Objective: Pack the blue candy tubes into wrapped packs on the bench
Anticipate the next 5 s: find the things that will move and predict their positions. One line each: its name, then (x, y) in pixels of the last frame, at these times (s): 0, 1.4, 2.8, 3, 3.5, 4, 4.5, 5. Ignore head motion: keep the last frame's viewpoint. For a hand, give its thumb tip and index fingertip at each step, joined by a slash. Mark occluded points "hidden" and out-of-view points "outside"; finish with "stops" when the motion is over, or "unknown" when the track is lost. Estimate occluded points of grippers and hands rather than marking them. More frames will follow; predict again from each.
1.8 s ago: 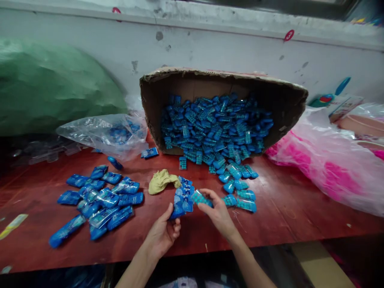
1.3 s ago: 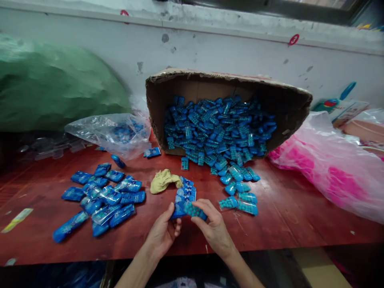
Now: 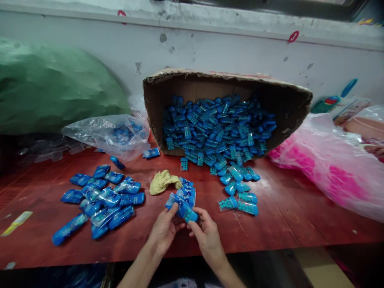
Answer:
blue candy tube: (187, 212) (189, 223) (183, 220) (182, 217) (182, 216) (186, 226) (186, 227) (184, 223)
blue printed wrapper sleeve: (176, 205) (185, 216) (181, 216) (179, 213) (180, 212) (184, 223) (182, 224) (181, 220)
left hand: (180, 203)/(180, 206) (188, 216)/(189, 214) (174, 207)/(178, 207) (173, 204)/(176, 204) (179, 210)/(182, 208) (182, 217)/(188, 213) (186, 221)/(189, 220) (182, 218)/(186, 217)
right hand: (190, 220)/(191, 209) (187, 239)/(188, 205) (185, 228)/(188, 213) (187, 225)/(188, 212) (187, 228)/(190, 211) (187, 243)/(188, 207) (190, 239)/(190, 206) (189, 229)/(191, 203)

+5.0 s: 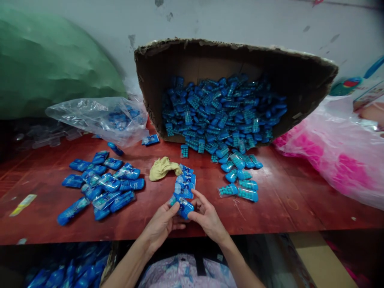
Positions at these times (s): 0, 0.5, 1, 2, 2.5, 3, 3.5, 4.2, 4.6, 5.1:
blue candy tube: (184, 208) (183, 205) (181, 204) (182, 208) (183, 208) (183, 208) (184, 211) (185, 210) (185, 208) (144, 185)
blue printed wrapper sleeve: (181, 206) (181, 202) (179, 202) (180, 205) (180, 206) (180, 207) (182, 210) (183, 209) (183, 206) (142, 185)
left hand: (181, 203)/(185, 203) (177, 196)/(180, 199) (172, 193)/(176, 198) (179, 201)/(180, 200) (178, 201)/(181, 201) (181, 205)/(184, 204) (183, 207)/(187, 206) (182, 207)/(187, 206) (183, 206)/(187, 206) (142, 185)/(145, 184)
right hand: (188, 214)/(190, 189) (186, 211)/(189, 195) (186, 212)/(189, 195) (187, 219)/(189, 195) (188, 218)/(189, 196) (189, 215)/(189, 194) (192, 215)/(188, 199) (191, 217)/(187, 201) (189, 215)/(186, 201) (193, 208)/(190, 200)

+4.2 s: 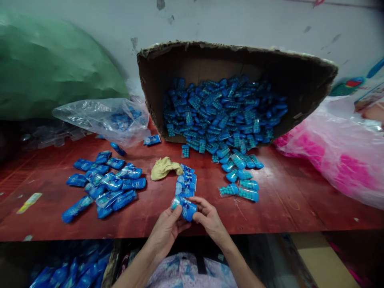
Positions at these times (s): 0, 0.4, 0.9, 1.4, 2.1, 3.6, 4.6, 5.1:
blue candy tube: (185, 209) (185, 206) (146, 184) (106, 152) stops
blue printed wrapper sleeve: (184, 208) (183, 205) (144, 184) (105, 152) stops
stack of flat blue wrappers: (187, 182) (187, 182) (187, 182) (187, 182) (182, 182) (174, 181) (175, 185) (174, 181)
left hand: (183, 205)/(188, 204) (183, 204)/(187, 205) (144, 183)/(147, 182) (165, 173)/(161, 161) (166, 177)/(161, 166) (178, 184)/(176, 179) (173, 184)/(170, 188) (173, 174)/(171, 176)
right hand: (191, 215)/(188, 200) (190, 213)/(187, 199) (194, 207)/(190, 199) (169, 169)/(169, 166) (188, 190)/(185, 185) (187, 185)/(183, 179) (192, 179)/(192, 173) (192, 182)/(190, 176)

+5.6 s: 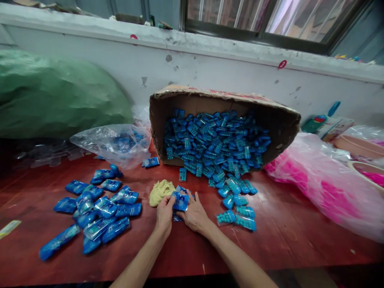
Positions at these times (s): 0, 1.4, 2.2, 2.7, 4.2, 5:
crumpled yellow cloth: (161, 192) (165, 187) (187, 191) (188, 199) (169, 184) (169, 184)
blue printed wrapper sleeve: hidden hidden hidden hidden (180, 215) (166, 216)
left hand: (177, 194)/(176, 197) (174, 195)/(171, 185) (186, 192)/(188, 184) (185, 207)/(190, 195) (178, 209)/(173, 203) (165, 212)/(162, 217)
right hand: (176, 215)/(176, 197) (178, 183)/(175, 176) (201, 198)/(196, 189) (204, 199)/(199, 190) (186, 209)/(181, 205) (185, 207)/(183, 201)

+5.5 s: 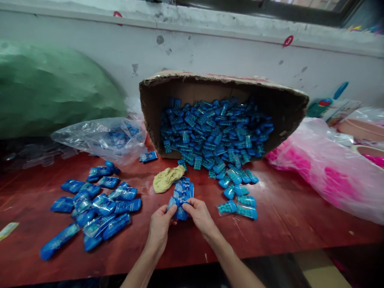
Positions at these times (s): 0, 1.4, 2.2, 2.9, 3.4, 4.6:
blue printed wrapper sleeve: (179, 210) (179, 211) (179, 214) (179, 216) (182, 217) (180, 219)
blue candy tube: (227, 209) (195, 219) (193, 222) (194, 222) (196, 224) (184, 226)
left hand: (177, 205)/(177, 209) (173, 206)/(176, 215) (174, 208)/(175, 211) (174, 207)/(174, 211) (179, 211)/(178, 216) (181, 220)/(188, 215)
right hand: (182, 203)/(182, 210) (193, 214)/(192, 211) (192, 213)/(191, 209) (194, 210)/(192, 204) (197, 209)/(194, 206) (185, 249)/(184, 206)

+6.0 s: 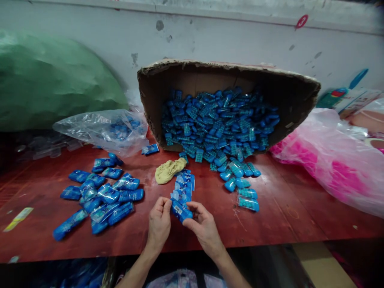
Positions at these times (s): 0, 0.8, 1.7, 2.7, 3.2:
blue printed wrapper sleeve: (179, 209) (180, 208) (181, 210) (175, 211) (172, 214)
blue candy tube: (183, 212) (184, 212) (183, 214) (178, 213) (175, 215)
left hand: (170, 201)/(171, 209) (179, 207)/(185, 202) (182, 205)/(185, 202) (181, 207)/(182, 206) (178, 207)/(178, 212)
right hand: (184, 221)/(186, 204) (185, 228)/(187, 199) (184, 232)/(184, 196) (184, 223)/(181, 205) (180, 223)/(179, 212)

